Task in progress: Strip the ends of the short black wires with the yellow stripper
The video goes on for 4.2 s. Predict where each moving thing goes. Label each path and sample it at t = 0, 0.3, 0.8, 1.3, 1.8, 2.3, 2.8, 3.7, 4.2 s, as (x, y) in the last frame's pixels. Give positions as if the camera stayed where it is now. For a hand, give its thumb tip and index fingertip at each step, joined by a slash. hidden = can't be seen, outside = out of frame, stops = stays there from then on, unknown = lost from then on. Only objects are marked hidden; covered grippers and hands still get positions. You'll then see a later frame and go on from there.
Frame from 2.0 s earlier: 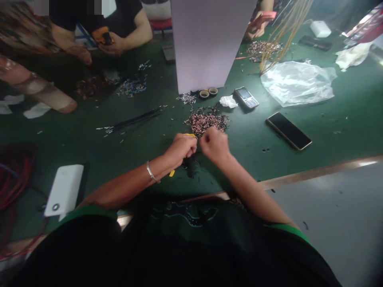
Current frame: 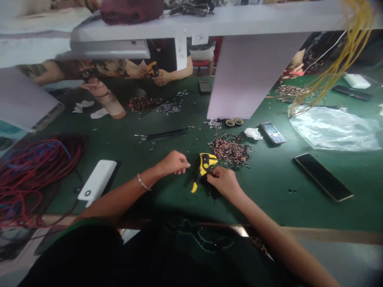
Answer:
yellow and black wire stripper: (205, 168) (214, 164) (203, 158) (191, 160) (192, 170) (195, 175) (196, 176) (191, 162) (207, 154)
short black wire: hidden hidden hidden hidden hidden hidden hidden (249, 126) (251, 143)
left hand: (189, 166)/(186, 169) (188, 166)/(185, 166) (204, 173)/(207, 171) (194, 184)/(203, 165) (195, 192)/(200, 178) (198, 196)/(201, 183) (198, 197)/(202, 183) (193, 185)/(202, 170) (205, 180)/(219, 168)
right hand: (209, 175)/(214, 180) (217, 168)/(217, 173) (210, 167)/(209, 170) (203, 166)/(198, 167) (183, 137)/(181, 140) (165, 144)/(166, 147) (165, 142)/(166, 144) (247, 130)/(251, 132) (258, 141)/(260, 144)

